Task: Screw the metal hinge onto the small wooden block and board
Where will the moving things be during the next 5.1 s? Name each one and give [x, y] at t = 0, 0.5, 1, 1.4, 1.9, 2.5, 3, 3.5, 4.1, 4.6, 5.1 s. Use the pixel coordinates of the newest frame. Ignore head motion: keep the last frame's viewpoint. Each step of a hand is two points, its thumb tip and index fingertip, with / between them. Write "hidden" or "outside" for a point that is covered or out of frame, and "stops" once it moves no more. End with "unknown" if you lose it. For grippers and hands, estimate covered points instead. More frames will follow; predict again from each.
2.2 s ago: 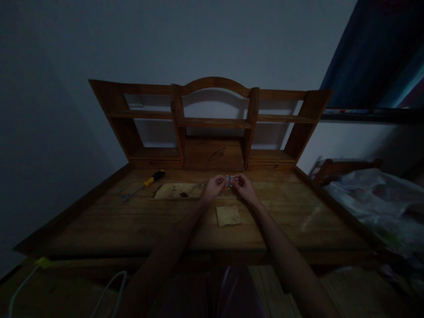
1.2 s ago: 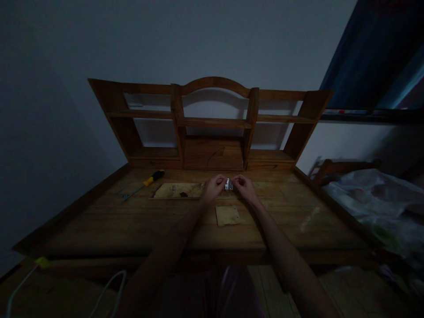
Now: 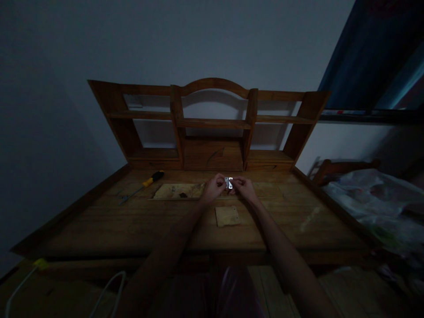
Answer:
left hand: [226, 184]/[226, 181] [226, 183]/[225, 179] [226, 184]/[225, 179] [226, 185]/[227, 181] [225, 183]/[227, 178] [220, 229]/[223, 213] [233, 179]/[229, 180] unknown

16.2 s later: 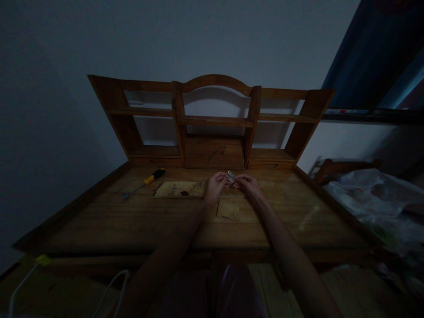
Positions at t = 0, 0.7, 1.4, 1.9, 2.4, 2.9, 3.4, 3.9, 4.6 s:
small metal hinge: [231, 177] [231, 179] [230, 179] [231, 181] [234, 181] [231, 179] [232, 180] [239, 171] [236, 183]
left hand: [229, 175]/[228, 176] [231, 177]/[228, 176] [230, 176]/[229, 176] [230, 176]/[228, 177] [234, 178]/[230, 180] [230, 176]/[227, 177] [226, 176]/[229, 178] [237, 205]/[234, 200] [230, 213]/[228, 204]
right hand: [236, 178]/[236, 180] [234, 181]/[236, 180] [233, 181]/[236, 180] [234, 180]/[236, 180] [236, 177]/[238, 177] [237, 176]/[236, 177] [236, 178]/[236, 177] [242, 174]/[244, 173] [241, 182]/[242, 183]

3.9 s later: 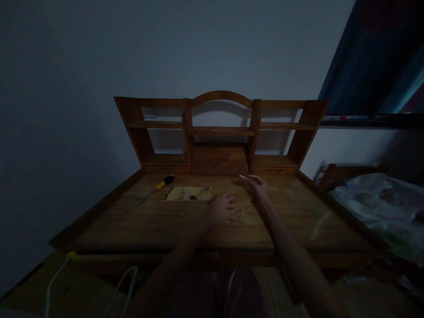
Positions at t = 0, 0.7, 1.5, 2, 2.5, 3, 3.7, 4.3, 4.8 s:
small metal hinge: [243, 177] [240, 187] [231, 198] stops
left hand: [242, 209]/[239, 203] [236, 216]/[233, 208] [232, 211]/[228, 201] [235, 214]/[232, 200] [234, 214]/[233, 202] [234, 213]/[233, 201] [233, 213]/[229, 202] [203, 188]/[200, 179] unknown
right hand: [246, 180]/[248, 178] [246, 186]/[246, 187] [236, 195]/[236, 195] [235, 195]/[235, 193] [236, 193]/[237, 195] [235, 200]/[231, 198] stops

